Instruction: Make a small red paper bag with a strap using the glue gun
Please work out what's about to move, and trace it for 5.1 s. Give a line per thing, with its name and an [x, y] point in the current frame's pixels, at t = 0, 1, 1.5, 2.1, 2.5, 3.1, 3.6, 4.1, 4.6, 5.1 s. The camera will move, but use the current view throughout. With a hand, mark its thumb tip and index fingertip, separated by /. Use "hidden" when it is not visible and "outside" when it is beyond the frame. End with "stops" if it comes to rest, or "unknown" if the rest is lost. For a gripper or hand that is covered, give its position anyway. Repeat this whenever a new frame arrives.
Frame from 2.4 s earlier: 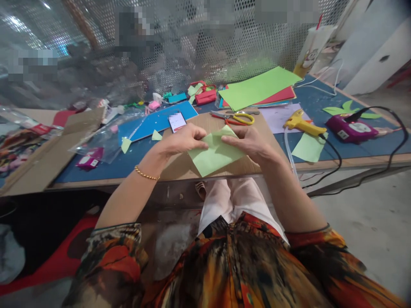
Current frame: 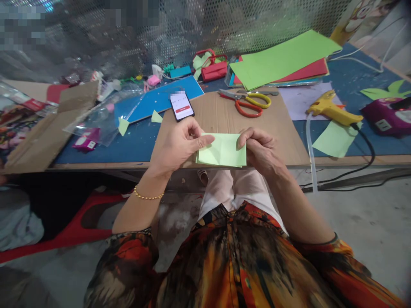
folded light green paper: [222, 151] [218, 152] [215, 155] [209, 143] [207, 132] [213, 138] [221, 147] [224, 164] [225, 167] [225, 168]
left hand: [292, 127]/[277, 130] [293, 136]/[288, 144] [294, 125]/[284, 136] [283, 126]/[269, 146] [278, 124]/[274, 145] [288, 128]/[283, 143] [296, 137]/[289, 139] [286, 138]/[291, 134] [287, 139]/[293, 135] [291, 130]/[294, 135]
right hand: [316, 134]/[318, 142] [296, 124]/[304, 139] [294, 124]/[299, 135] [326, 99]/[318, 119] [295, 132]/[301, 151] [298, 124]/[300, 135] [302, 130]/[299, 131] [306, 138]/[297, 141] [311, 144]/[295, 145] [309, 145]/[295, 145]

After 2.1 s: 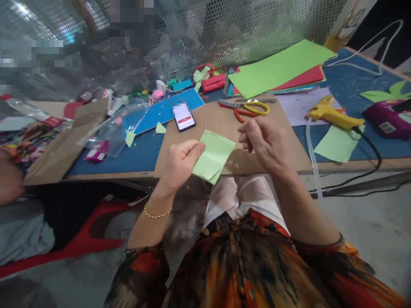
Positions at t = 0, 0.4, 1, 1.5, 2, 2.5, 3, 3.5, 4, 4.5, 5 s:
folded light green paper: [214, 156] [212, 146] [217, 151] [225, 159] [228, 174] [229, 177] [229, 178] [223, 163] stops
left hand: [282, 137]/[270, 155] [279, 135]/[275, 155] [287, 138]/[284, 152] [296, 146]/[289, 148] [287, 147]/[291, 143] [287, 149]/[294, 144] [290, 140]/[294, 145] [294, 142]/[288, 148] [291, 143]/[283, 154] [296, 142]/[289, 153] [294, 139]/[285, 158]
right hand: [321, 111]/[316, 128] [294, 143]/[302, 159] [296, 135]/[300, 144] [301, 140]/[299, 140] [306, 147]/[297, 150] [311, 153]/[295, 154] [309, 153]/[295, 154] [299, 146]/[298, 146] [295, 145]/[303, 155] [297, 141]/[305, 152] [296, 140]/[308, 152]

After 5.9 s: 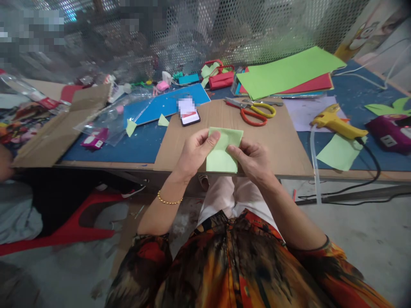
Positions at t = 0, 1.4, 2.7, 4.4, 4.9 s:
folded light green paper: [223, 150] [224, 140] [224, 152] [217, 95] [196, 82]
scissors with red and yellow handles: [251, 109] [251, 109] [251, 109] [236, 108] [235, 130]
left hand: [304, 125]/[296, 138] [303, 130]/[297, 138] [297, 138]/[276, 151] [303, 98]/[295, 104] [288, 84]/[281, 90]
right hand: [302, 139]/[307, 150] [297, 133]/[306, 146] [304, 130]/[318, 144] [325, 118]/[329, 112] [343, 139]/[316, 141]

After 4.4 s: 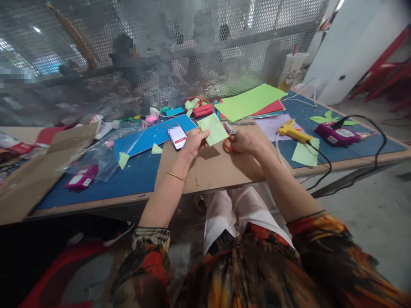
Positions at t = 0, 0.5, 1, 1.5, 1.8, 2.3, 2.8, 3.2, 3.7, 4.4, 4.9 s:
folded light green paper: [213, 129] [194, 120] [198, 118] [200, 117] [206, 120] [211, 118] [211, 118] [215, 121] [217, 124] [219, 127] [218, 128]
scissors with red and yellow handles: [231, 138] [244, 157] [252, 150] [254, 149] [255, 147] [255, 149] [251, 154] [250, 151] [249, 149] [247, 147] [244, 146]
left hand: [289, 122]/[283, 128] [276, 113]/[269, 118] [276, 114]/[270, 120] [277, 113]/[272, 119] [283, 116]/[278, 123] [289, 119]/[283, 128] [289, 119]/[282, 130] [293, 123]/[281, 135] [296, 124]/[285, 138] [296, 127]/[287, 141] [297, 130]/[287, 143]
right hand: [310, 136]/[312, 131] [332, 149]/[310, 155] [339, 139]/[311, 155] [340, 138]/[314, 157] [343, 137]/[315, 155] [338, 137]/[311, 154] [327, 142]/[305, 154] [328, 138]/[302, 150] [324, 138]/[304, 148] [322, 133]/[304, 145] [321, 133]/[306, 147]

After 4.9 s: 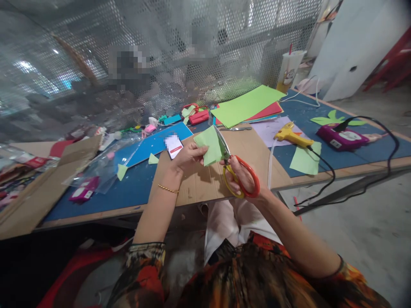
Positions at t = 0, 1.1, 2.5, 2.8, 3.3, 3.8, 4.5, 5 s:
folded light green paper: [209, 145] [202, 149] [213, 185] [223, 183] [230, 175] [236, 173] [240, 173] [240, 173]
light green paper square: hidden hidden [163, 194] [172, 190] stops
scissors with red and yellow handles: [231, 163] [243, 149] [249, 162] stops
left hand: [287, 141]/[281, 154] [285, 135]/[273, 144] [228, 170]/[219, 178] [277, 183]/[277, 163] [285, 168]/[285, 172] [284, 159]/[285, 157] [284, 163]/[286, 154] [284, 164]/[286, 162]
right hand: [307, 147]/[298, 159] [324, 140]/[329, 139] [301, 160]/[300, 162] [297, 173]/[297, 178] [299, 162]/[301, 166] [298, 159]/[298, 159] [297, 161]/[294, 154] [297, 162]/[294, 155]

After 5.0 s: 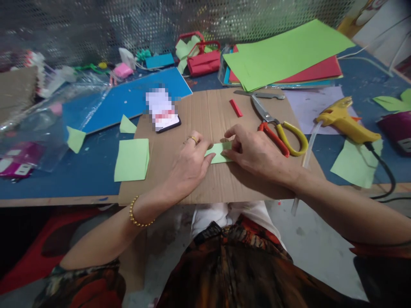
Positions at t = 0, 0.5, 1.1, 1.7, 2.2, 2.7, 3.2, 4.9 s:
folded light green paper: [219, 153] [221, 151] [216, 153] [189, 158] [173, 164] [178, 268] [210, 277] [141, 273]
scissors with red and yellow handles: [276, 127] [276, 127] [276, 127] [276, 127] [276, 127] [276, 127] [276, 127] outside
left hand: [285, 146]/[287, 143] [294, 151]/[293, 147] [293, 151]/[291, 147] [289, 145]/[280, 126] [285, 143]/[275, 121] [328, 219]/[310, 226] [358, 249]/[334, 237] [282, 199]/[274, 203]
right hand: [302, 145]/[300, 134] [303, 145]/[299, 132] [302, 144]/[304, 139] [298, 147]/[301, 142] [292, 142]/[298, 139] [328, 251]/[329, 210] [349, 240]/[356, 232] outside/[327, 295]

